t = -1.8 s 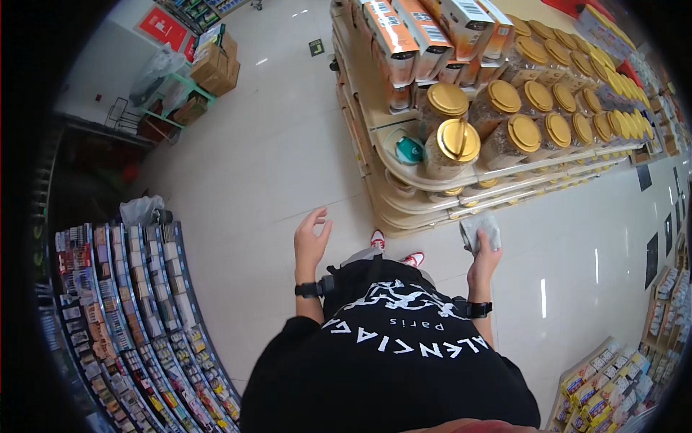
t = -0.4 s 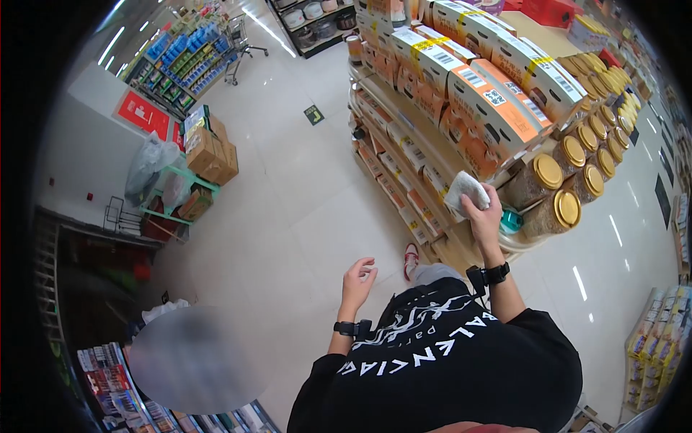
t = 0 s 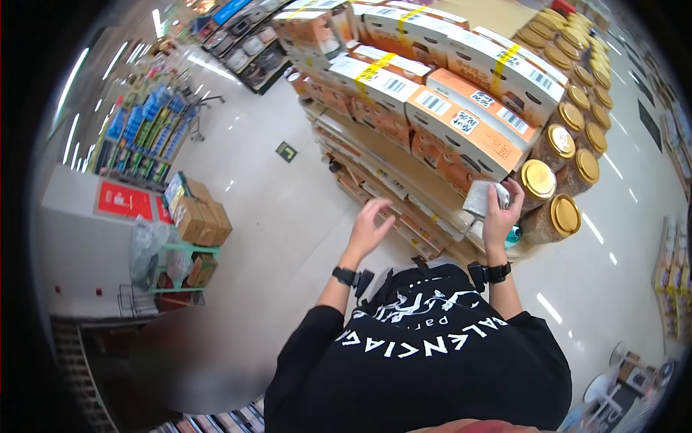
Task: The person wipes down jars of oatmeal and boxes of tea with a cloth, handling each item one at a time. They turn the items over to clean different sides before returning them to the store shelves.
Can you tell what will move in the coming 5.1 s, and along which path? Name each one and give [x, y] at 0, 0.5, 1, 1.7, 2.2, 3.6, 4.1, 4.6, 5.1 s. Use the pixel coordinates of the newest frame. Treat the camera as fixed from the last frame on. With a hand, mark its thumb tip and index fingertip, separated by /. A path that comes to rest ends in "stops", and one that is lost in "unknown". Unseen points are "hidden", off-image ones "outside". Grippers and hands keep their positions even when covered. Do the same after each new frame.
white-grey cleaning cloth: [482, 198] [474, 191] [432, 256] [474, 320] [373, 234] [370, 229] [436, 260] [440, 281] hidden
orange-topped tea box: [463, 135] [464, 137] [437, 184] [442, 221] [433, 211] [401, 234] [382, 218] [392, 198] [389, 232]
left hand: [393, 220]/[390, 204] [416, 139]/[409, 119] [396, 177]/[395, 129] [391, 203]/[400, 177] [363, 190]/[383, 168] [353, 241]/[355, 200] [342, 229]/[341, 186] [333, 193]/[341, 155] [315, 202]/[349, 171]
right hand: [493, 186]/[508, 180] [492, 179]/[494, 184] [459, 247]/[465, 249] [468, 320]/[490, 331] [359, 244]/[357, 231] [362, 245]/[368, 223] [428, 269]/[444, 253] [441, 276]/[451, 261] [424, 281]/[437, 267]

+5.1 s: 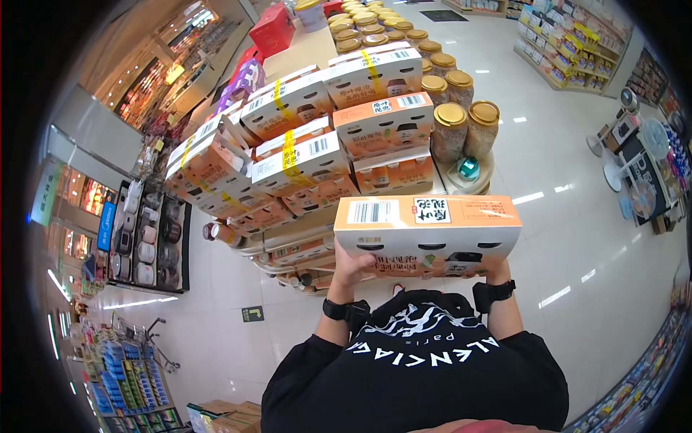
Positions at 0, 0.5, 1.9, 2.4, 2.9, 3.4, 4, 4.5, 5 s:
white-grey cleaning cloth: hidden hidden hidden hidden [500, 176] [382, 232] [486, 186] [474, 198] [465, 167]
orange-topped tea box: [427, 231] [412, 190] [387, 200] [412, 208] [408, 214] [417, 215] [409, 214] [403, 186] [403, 150]
left hand: [372, 257]/[362, 218] [356, 214]/[384, 206] [331, 230]/[351, 213] [367, 231]/[381, 220] [383, 248]/[346, 216] [399, 252]/[357, 221] [389, 252]/[347, 217] [386, 221]/[346, 188] [377, 173]/[357, 155]
right hand: [477, 232]/[470, 219] [440, 240]/[430, 215] [410, 239]/[395, 227] [434, 239]/[424, 222] [502, 181]/[502, 164] [394, 247]/[376, 223] [487, 183]/[484, 179] [464, 188]/[467, 178] [454, 158]/[459, 152]

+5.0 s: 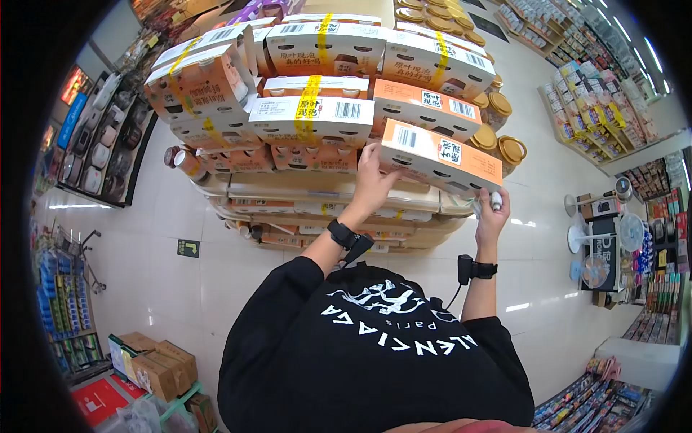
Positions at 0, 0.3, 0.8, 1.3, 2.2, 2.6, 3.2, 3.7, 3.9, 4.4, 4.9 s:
white-grey cleaning cloth: [489, 202] [477, 186] [474, 174] [469, 174] [475, 178] [474, 174] [475, 180] [476, 190] [461, 196] [364, 163] [364, 160]
orange-topped tea box: [441, 159] [438, 147] [430, 141] [427, 141] [432, 138] [430, 138] [430, 140] [429, 134] stops
left hand: [403, 170]/[388, 140] [405, 166]/[382, 134] [399, 169]/[371, 137] [415, 196]/[395, 153] [423, 197]/[409, 157] [426, 196]/[408, 160] [373, 239]/[356, 211] [344, 251]/[327, 228] [328, 228]/[314, 206] [268, 148]/[249, 128] [268, 146]/[257, 135]
right hand: [483, 190]/[489, 185] [477, 175]/[483, 173] [472, 161]/[477, 157] [469, 160]/[474, 157] [476, 163]/[477, 162] [470, 162]/[474, 158] [471, 168]/[480, 161] [476, 178]/[486, 175] [463, 180]/[470, 175] [360, 150]/[371, 135] [360, 143]/[370, 139]

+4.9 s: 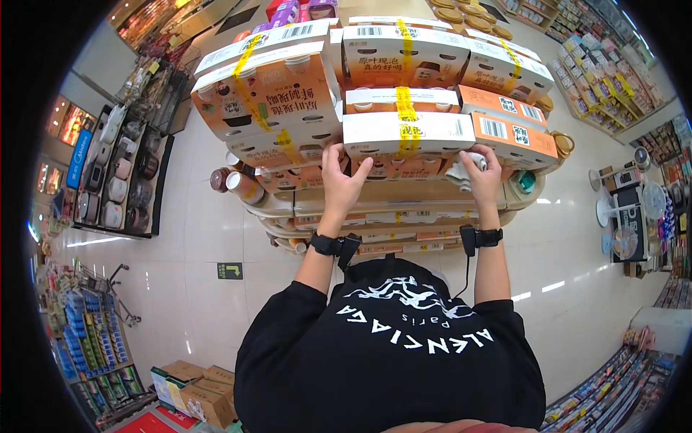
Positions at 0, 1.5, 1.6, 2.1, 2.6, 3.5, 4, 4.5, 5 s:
white-grey cleaning cloth: [466, 169] [466, 184] [460, 187] [414, 184] [332, 108] [398, 144] [460, 186] [364, 200] [267, 212]
pair of tea boxes bound with yellow tape: [267, 84] [267, 84] [267, 84] [267, 84] [264, 80] [280, 141] [280, 155] [311, 171] [269, 169]
left hand: [368, 159]/[350, 148] [352, 177]/[340, 167] [348, 189]/[338, 179] [295, 202]/[277, 195] [231, 131]/[214, 96] [243, 187]/[197, 164] [265, 221]/[226, 196] [273, 232]/[233, 212] [250, 237]/[210, 232]
right hand: [463, 153]/[468, 148] [474, 169]/[478, 165] [467, 172]/[470, 167] [411, 170]/[415, 152] [307, 106]/[337, 62] [365, 159]/[384, 130] [424, 174]/[495, 134] [349, 209]/[348, 179] [269, 231]/[246, 221]

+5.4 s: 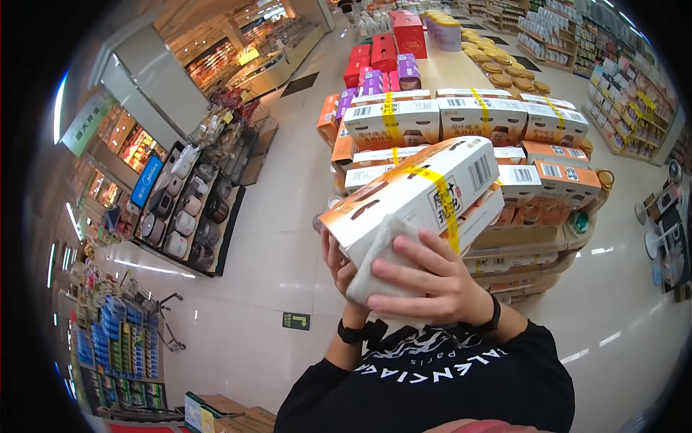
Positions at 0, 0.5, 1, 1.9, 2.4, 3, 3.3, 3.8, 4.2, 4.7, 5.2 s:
white-grey cleaning cloth: [387, 268] [506, 180] [500, 194] [481, 236] [533, 217] [417, 270] [474, 217] [456, 243] [512, 219] [467, 254] [445, 257]
pair of tea boxes bound with yellow tape: [416, 206] [406, 225] [385, 218] [381, 248] [412, 241] [447, 256] [433, 260] [442, 260] [439, 263] [436, 226] [423, 204]
left hand: [384, 259]/[357, 253] [379, 270]/[351, 265] [365, 274]/[347, 254] [374, 279]/[354, 265] [376, 275]/[357, 271] [398, 276]/[391, 276] [396, 277]/[396, 276] [403, 278]/[404, 279] [403, 279]/[387, 270] [418, 282]/[382, 246] [391, 256]/[365, 227]
right hand: [393, 300]/[375, 298] [504, 186]/[512, 166] [477, 213]/[471, 183] [472, 252]/[472, 216] [535, 227]/[540, 204] [433, 291]/[411, 257] [473, 231]/[466, 201] [468, 262]/[447, 231] [510, 227]/[512, 204] [470, 269]/[467, 247] [440, 277]/[435, 266]

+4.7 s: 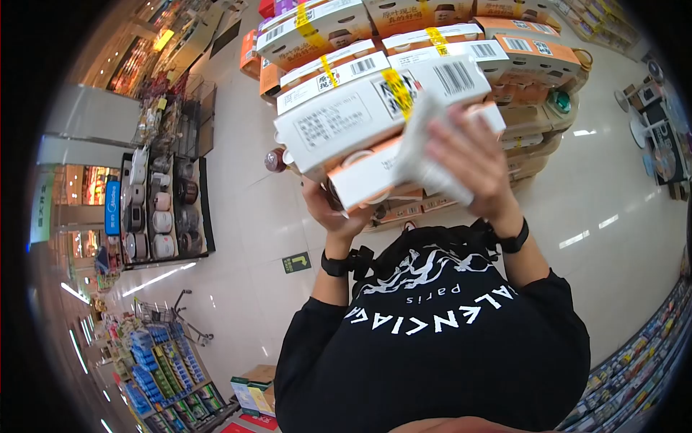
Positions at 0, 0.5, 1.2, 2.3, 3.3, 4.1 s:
white-grey cleaning cloth: [429, 149] [404, 160] [479, 149] [373, 54] [387, 187] [301, 297]
pair of tea boxes bound with yellow tape: [387, 124] [363, 104] [351, 124] [308, 44] stops
left hand: [381, 196]/[325, 167] [338, 175]/[300, 152] [356, 193]/[299, 180] [290, 80]/[260, 71] [293, 224]/[278, 210] [293, 296]/[283, 284]
right hand: [438, 168]/[426, 141] [405, 185]/[392, 174] [488, 148]/[477, 125] [362, 35]/[373, 17] [382, 172]/[384, 161] [290, 290]/[288, 280]

